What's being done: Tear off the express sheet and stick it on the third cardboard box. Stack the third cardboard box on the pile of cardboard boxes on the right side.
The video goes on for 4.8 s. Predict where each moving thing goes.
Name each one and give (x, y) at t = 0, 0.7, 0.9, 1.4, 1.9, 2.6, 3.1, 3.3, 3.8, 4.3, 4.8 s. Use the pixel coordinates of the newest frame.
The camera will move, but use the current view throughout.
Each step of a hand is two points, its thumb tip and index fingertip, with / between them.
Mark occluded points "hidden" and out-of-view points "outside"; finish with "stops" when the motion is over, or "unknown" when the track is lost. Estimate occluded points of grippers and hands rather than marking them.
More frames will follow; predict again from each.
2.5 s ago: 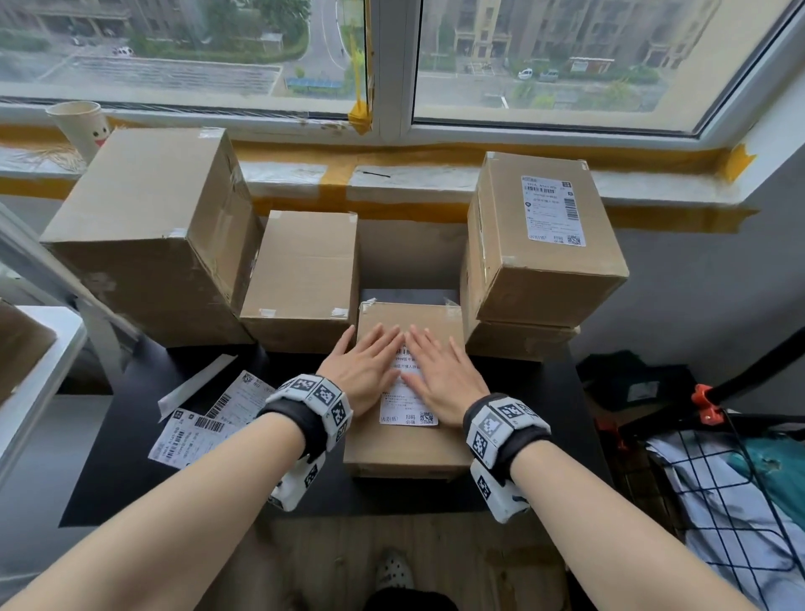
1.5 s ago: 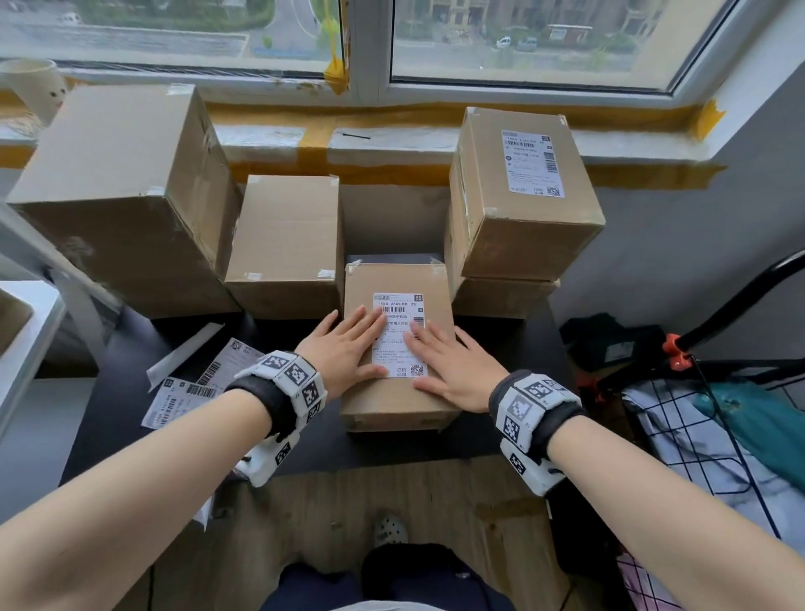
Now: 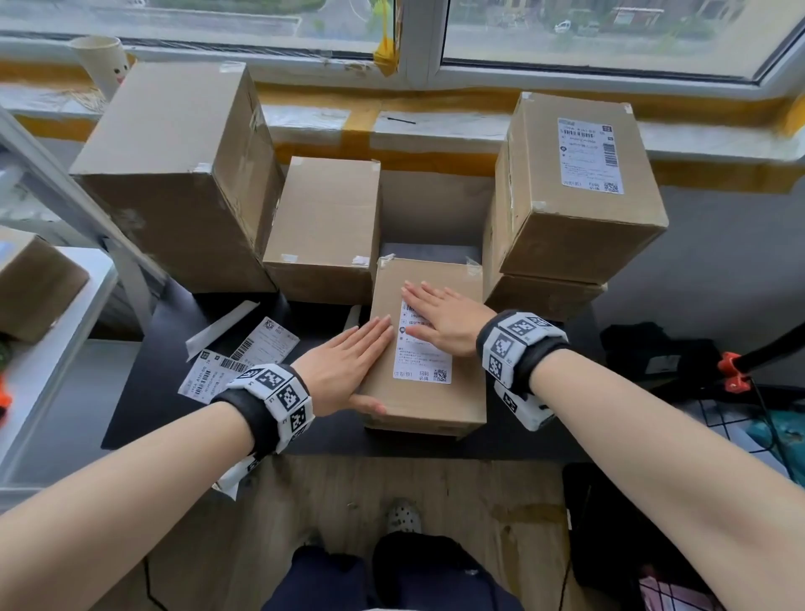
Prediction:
brown cardboard box: (425, 346) (425, 346) (425, 346) (426, 355) (502, 404) (556, 379) (551, 359) stops
brown cardboard box: (174, 151) (174, 151) (174, 151) (174, 151) (174, 151) (174, 151) (174, 151) (174, 151) (174, 151) (176, 153) (182, 110)
left hand: (390, 408)/(392, 323) (389, 409)/(411, 347) (396, 402)/(377, 312) (379, 366)/(381, 346) (445, 402)/(449, 390) (504, 386)/(510, 363) (381, 322)/(383, 320) (295, 271)/(299, 272) (85, 183)/(94, 180) (99, 163)/(104, 168) (76, 107)/(101, 130)
right hand: (407, 326)/(404, 288) (445, 426)/(431, 374) (444, 389)/(453, 338) (461, 379)/(483, 348) (549, 432)/(563, 400) (605, 401)/(618, 369) (528, 352)/(531, 358) (428, 301)/(443, 298) (226, 192)/(254, 208) (199, 156)/(245, 131) (224, 148)/(233, 95)

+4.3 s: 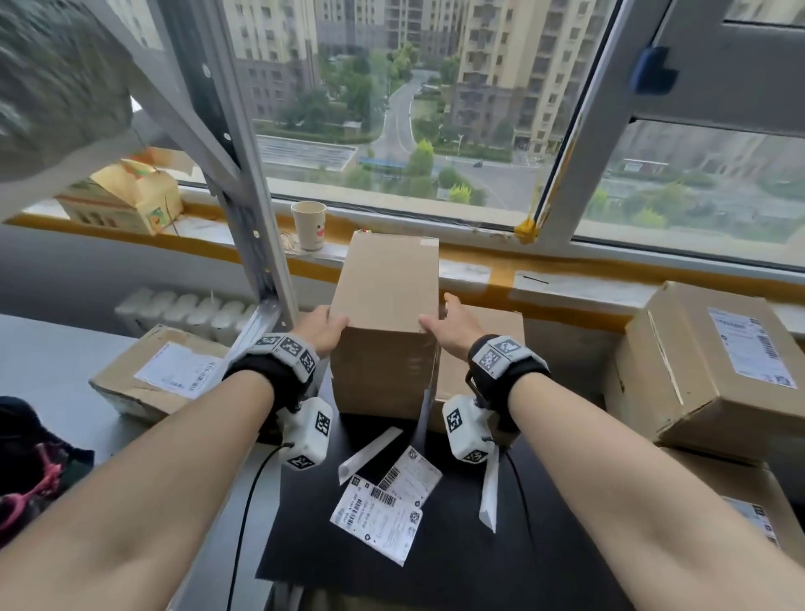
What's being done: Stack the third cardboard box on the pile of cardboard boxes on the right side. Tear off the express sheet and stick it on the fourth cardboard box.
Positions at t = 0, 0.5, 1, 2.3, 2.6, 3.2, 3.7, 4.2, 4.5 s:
brown cardboard box: (386, 305) (420, 287) (559, 450) (570, 528) (580, 514) stops
white printed express label: (376, 518) (376, 518) (376, 518) (376, 518) (376, 518) (376, 518) (369, 512) (365, 491) (377, 493)
left hand: (345, 315)/(334, 314) (365, 285)/(366, 296) (492, 458)/(497, 408) (523, 549)/(519, 499) (457, 556)/(462, 541) (342, 566)/(348, 537) (338, 545)/(340, 503) (381, 512)/(384, 519) (374, 506)/(384, 511)
right hand: (420, 316)/(446, 294) (465, 322)/(470, 280) (613, 515)/(639, 438) (611, 590)/(622, 535) (559, 567)/(554, 534) (392, 557)/(397, 521) (390, 552)/(394, 502) (387, 528)/(385, 521) (399, 533)/(386, 501)

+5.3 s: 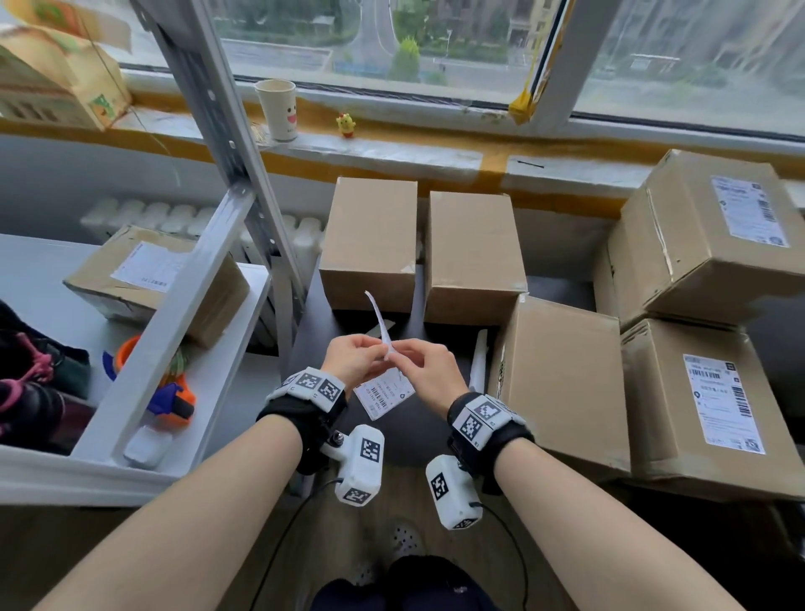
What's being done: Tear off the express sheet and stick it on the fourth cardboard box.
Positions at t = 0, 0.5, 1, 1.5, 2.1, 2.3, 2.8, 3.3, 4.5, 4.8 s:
white printed express label: (380, 328) (387, 347) (403, 347) (433, 330) (433, 319) (413, 313) (446, 276) (535, 323) (567, 372) (564, 373)
white label backing paper: hidden hidden (370, 371) (374, 371) (374, 375) (421, 375) stops
left hand: (386, 350)/(389, 351) (379, 360)/(382, 357) (349, 380)/(352, 375) (341, 400)/(345, 394) (364, 373)/(368, 373) (411, 308)/(411, 323) (430, 293)/(427, 290) (513, 342)/(513, 339) (549, 367)/(544, 371) (547, 369)/(546, 374)
right hand: (389, 353)/(387, 347) (403, 353)/(404, 357) (441, 332)/(439, 338) (468, 309)/(466, 314) (447, 319)/(446, 323) (435, 318)/(435, 316) (437, 334)/(448, 327) (569, 348)/(568, 351) (594, 383)/(602, 397) (594, 386)/(595, 396)

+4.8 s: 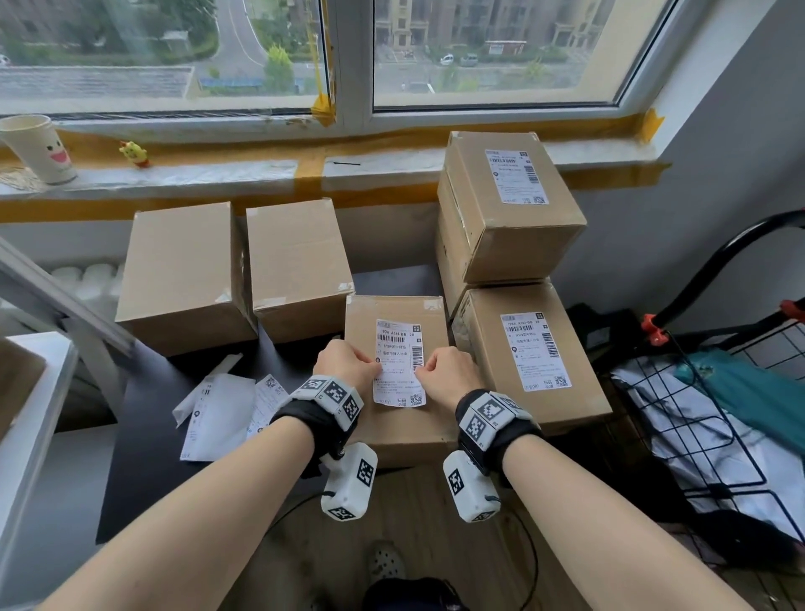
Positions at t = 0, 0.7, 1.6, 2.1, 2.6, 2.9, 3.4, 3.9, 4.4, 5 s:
brown cardboard box: (399, 378) (399, 378) (399, 378) (399, 378) (399, 378) (399, 378) (399, 378) (397, 377) (410, 343) (519, 349)
white printed express label: (399, 363) (397, 364) (397, 364) (397, 364) (397, 364) (397, 364) (397, 364) (398, 361) (412, 330) (535, 327)
left hand: (377, 365)/(375, 370) (386, 357)/(391, 320) (375, 389)/(373, 343) (376, 457)/(388, 396) (377, 429)/(390, 391) (375, 430)/(383, 341) (376, 429)/(383, 326) (369, 425)/(358, 380) (353, 378)/(355, 345) (462, 379)/(460, 324)
right hand: (422, 368)/(424, 378) (402, 355)/(402, 320) (415, 399)/(422, 349) (401, 447)/(403, 398) (412, 428)/(418, 383) (408, 383)/(414, 345) (390, 367)/(390, 321) (428, 409)/(451, 364) (457, 396)/(475, 346) (598, 396)/(601, 343)

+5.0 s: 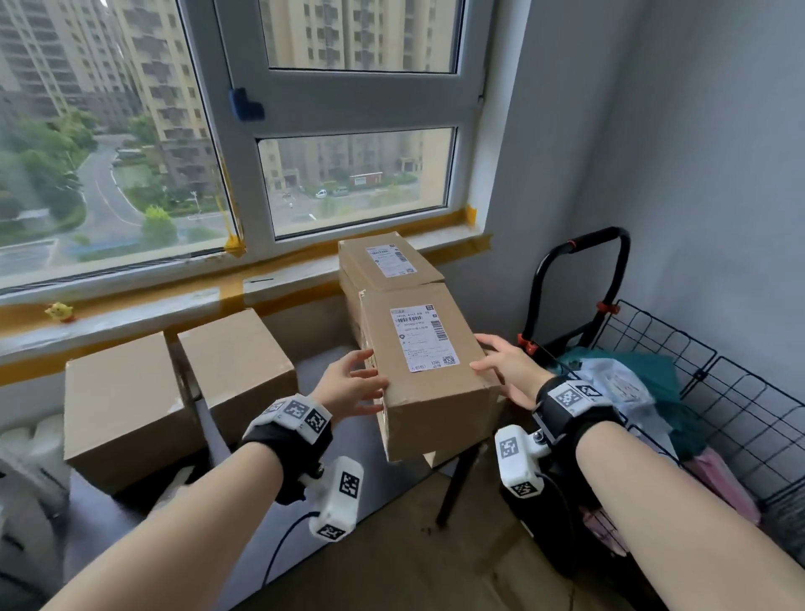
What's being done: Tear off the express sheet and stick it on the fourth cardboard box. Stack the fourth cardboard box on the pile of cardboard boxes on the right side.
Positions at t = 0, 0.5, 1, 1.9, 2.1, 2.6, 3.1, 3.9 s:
brown cardboard box: (426, 365) (446, 356) (444, 353) (451, 352) stops
white printed express label: (424, 338) (449, 327) (448, 323) stops
white printed express label: (230, 494) (230, 494) (230, 494) (230, 494) (230, 494) (230, 494) (230, 494) (214, 501)
white label backing paper: (189, 515) (189, 515) (189, 515) (189, 515) (189, 515) (189, 515) (154, 535) (149, 533)
left hand: (389, 383)/(378, 353) (432, 371)/(413, 337) (437, 363)/(413, 330) (200, 435)/(198, 436) (148, 483)/(145, 484) (158, 571)/(169, 539) (190, 574)/(192, 533) (181, 577)/(183, 537)
right hand: (475, 368)/(469, 339) (505, 352)/(488, 327) (495, 336)/(484, 317) (280, 397)/(282, 383) (238, 438)/(239, 427) (227, 512)/(226, 481) (232, 523)/(246, 481) (237, 479)/(234, 481)

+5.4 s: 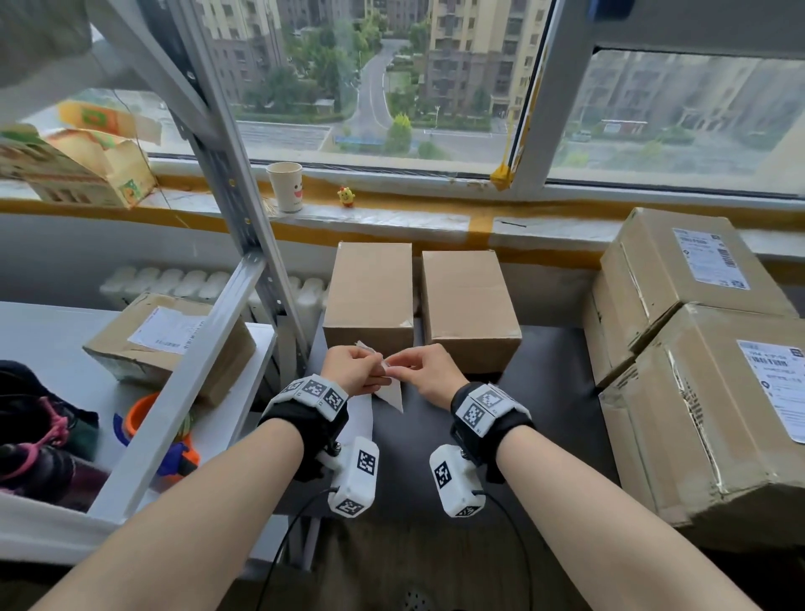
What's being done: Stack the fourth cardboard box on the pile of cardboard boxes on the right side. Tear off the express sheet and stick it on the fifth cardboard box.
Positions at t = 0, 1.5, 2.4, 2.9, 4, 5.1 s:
white printed express label: (382, 375) (432, 372) (488, 370) (460, 358) (437, 354) (472, 290)
white label backing paper: hidden (388, 386) (393, 413) (406, 429) stops
left hand: (380, 355)/(384, 363) (357, 398)/(357, 399) (362, 435)/(362, 432) (409, 385)/(406, 385) (416, 344)/(415, 347) (460, 288)/(445, 282)
right hand: (384, 369)/(383, 365) (459, 357)/(455, 362) (513, 356)/(509, 360) (482, 342)/(478, 350) (461, 340)/(465, 342) (486, 283)/(493, 289)

